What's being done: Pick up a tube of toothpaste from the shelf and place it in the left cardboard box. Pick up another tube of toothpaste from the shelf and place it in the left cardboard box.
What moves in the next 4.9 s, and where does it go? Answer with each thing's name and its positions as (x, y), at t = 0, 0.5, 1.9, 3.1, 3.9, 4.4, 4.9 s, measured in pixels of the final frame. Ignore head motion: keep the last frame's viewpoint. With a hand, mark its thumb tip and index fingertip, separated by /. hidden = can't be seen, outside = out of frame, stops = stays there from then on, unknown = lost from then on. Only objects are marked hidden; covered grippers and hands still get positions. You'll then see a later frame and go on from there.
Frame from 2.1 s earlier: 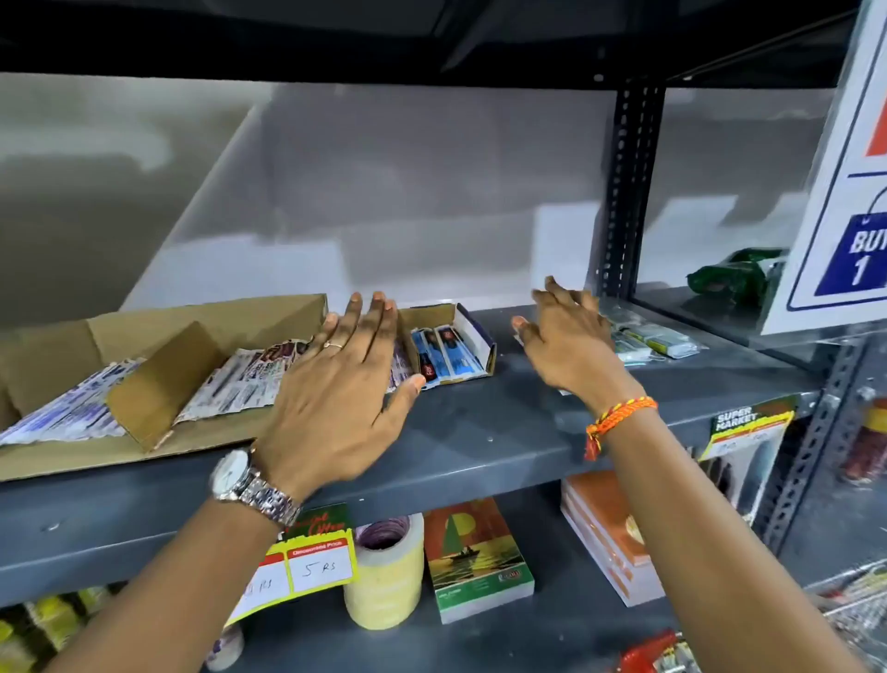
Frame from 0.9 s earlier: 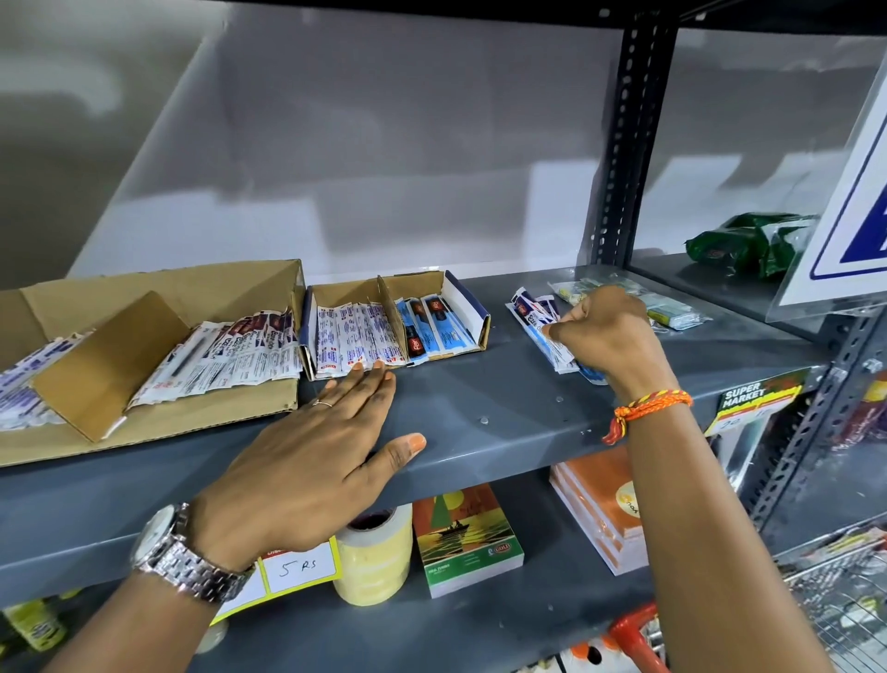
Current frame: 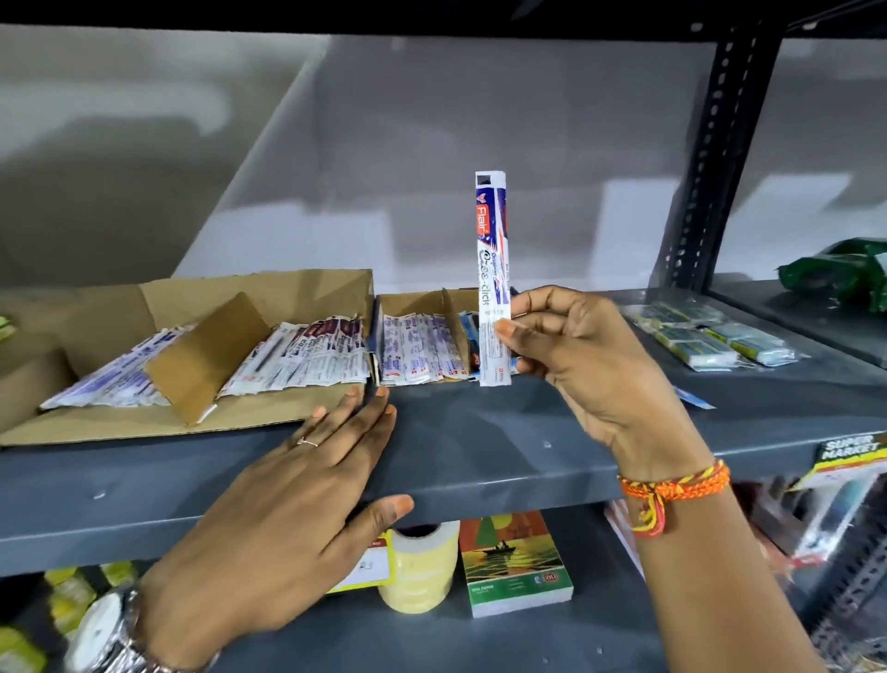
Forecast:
white and purple Flair packet: (492, 278) (363, 276) (333, 350) hidden hidden hidden hidden
white and purple Flair packet: hidden (604, 361) (604, 361) (612, 362) (600, 359) (515, 327) (468, 338)
left hand: (397, 502)/(396, 391) (296, 507)/(280, 393) (276, 471)/(270, 393) (316, 461)/(311, 406) (322, 458)/(316, 411) (322, 456)/(314, 415) (322, 456)/(317, 418)
right hand: (491, 327)/(496, 317) (375, 328)/(378, 314) (334, 328)/(339, 326) (622, 360)/(643, 373) (605, 361)/(613, 338) (512, 364)/(504, 349) (472, 385)/(460, 372)

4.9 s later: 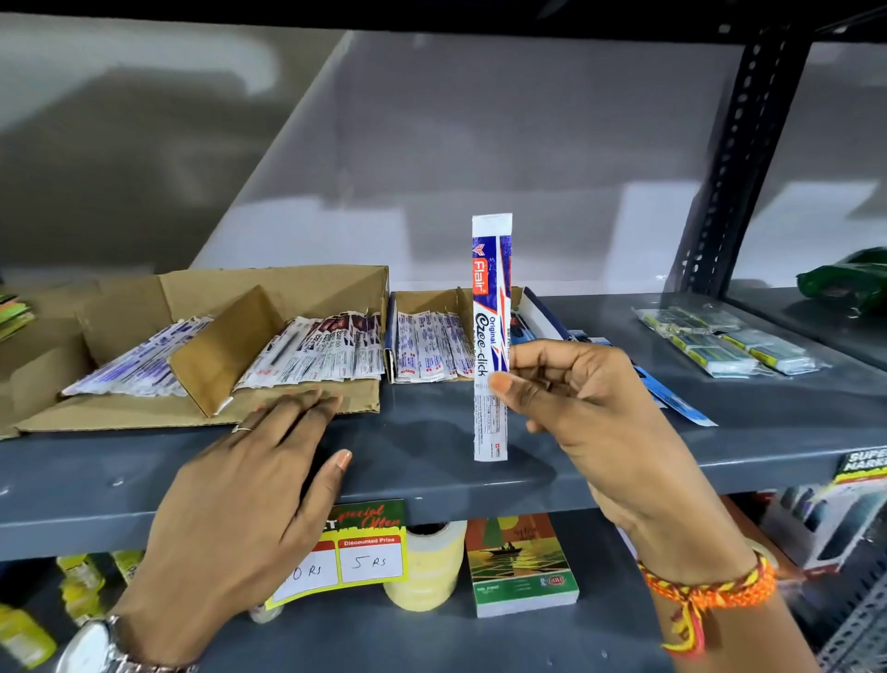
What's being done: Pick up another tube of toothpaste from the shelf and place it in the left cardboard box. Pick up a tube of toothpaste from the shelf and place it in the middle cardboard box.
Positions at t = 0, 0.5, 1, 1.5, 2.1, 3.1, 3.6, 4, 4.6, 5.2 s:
white and purple Flair packet: (491, 337) (435, 305) (325, 352) (326, 354) hidden hidden hidden hidden hidden hidden
blue Flair packet: (610, 373) (610, 373) (610, 373) (610, 373) (610, 373) (620, 338) (580, 311) (567, 264) (515, 332) (518, 341)
left hand: (340, 451)/(334, 413) (328, 451)/(308, 415) (300, 454)/(284, 410) (283, 457)/(282, 418) (305, 455)/(303, 408) (319, 444)/(322, 401) (321, 443)/(320, 410) (319, 450)/(323, 402) (319, 453)/(325, 404) (328, 448)/(333, 393)
right hand: (493, 384)/(481, 371) (445, 329)/(434, 309) (342, 314)/(335, 310) (355, 313)/(336, 310) (626, 338)/(649, 343) (607, 317)/(610, 319) (576, 301)/(573, 304) (557, 253)/(560, 249) (514, 320)/(514, 299) (530, 314)/(544, 286)

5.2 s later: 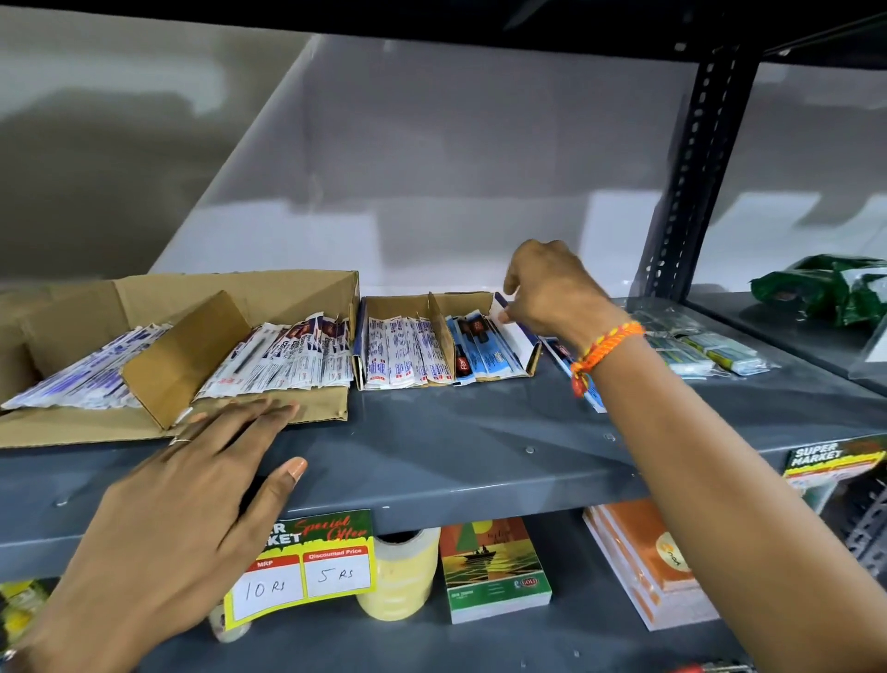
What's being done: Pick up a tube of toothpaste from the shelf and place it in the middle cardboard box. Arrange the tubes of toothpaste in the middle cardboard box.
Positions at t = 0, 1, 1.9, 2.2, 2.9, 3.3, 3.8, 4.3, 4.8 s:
blue Flair packet: (572, 372) (573, 368) (461, 365) (409, 372) (481, 328) (479, 344) hidden hidden hidden
left hand: (291, 459)/(298, 401) (381, 455)/(366, 395) (372, 455)/(363, 413) stops
right hand: (499, 319)/(513, 291) (594, 378)/(611, 358) (484, 385)/(486, 371) (461, 396)/(460, 380) (492, 331)/(500, 313) (492, 341)/(493, 322) (471, 358)/(484, 342) (459, 378)/(473, 357) (477, 366)/(479, 349)

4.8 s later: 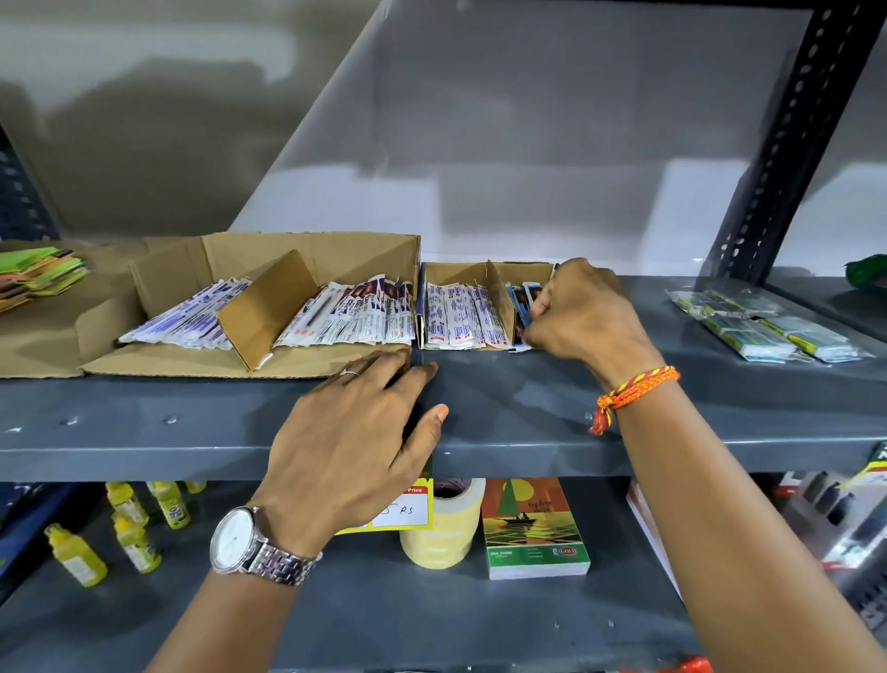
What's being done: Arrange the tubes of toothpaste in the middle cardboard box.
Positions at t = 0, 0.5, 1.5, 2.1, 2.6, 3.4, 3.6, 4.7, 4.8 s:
blue Flair packet: (518, 318) (515, 316) (510, 321) (513, 322) (516, 312) (525, 237) (555, 267) (550, 319) (548, 319)
left hand: (436, 402)/(425, 371) (435, 404)/(425, 372) (441, 404)/(430, 358) (441, 405)/(432, 356) stops
right hand: (536, 333)/(539, 317) (530, 339)/(535, 329) (519, 327)/(507, 336) (527, 323)/(498, 324) (544, 317)/(525, 318) (583, 211)/(596, 181) (551, 234)/(560, 202) (556, 304)/(550, 295) (554, 309)/(542, 300)

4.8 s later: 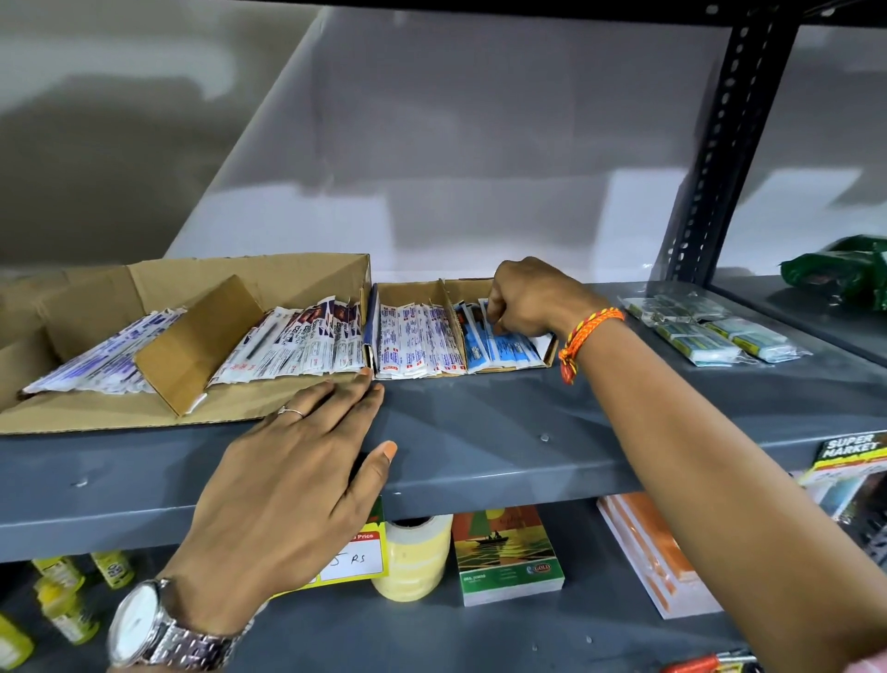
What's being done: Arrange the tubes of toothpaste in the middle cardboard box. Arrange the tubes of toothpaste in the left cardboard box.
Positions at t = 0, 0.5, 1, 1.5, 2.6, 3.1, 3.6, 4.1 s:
left hand: (386, 442)/(386, 378) (388, 443)/(384, 380) (392, 442)/(380, 377) (279, 465)/(278, 376) (229, 501)/(220, 412) (202, 512)/(198, 423) (203, 510)/(199, 429) (199, 511)/(200, 432)
right hand: (510, 323)/(497, 315) (445, 299)/(432, 292) (448, 282)/(443, 280) (311, 284)/(298, 284) (261, 331)/(247, 334) (321, 328)/(267, 337) (324, 370)/(326, 391) (309, 374)/(302, 382)

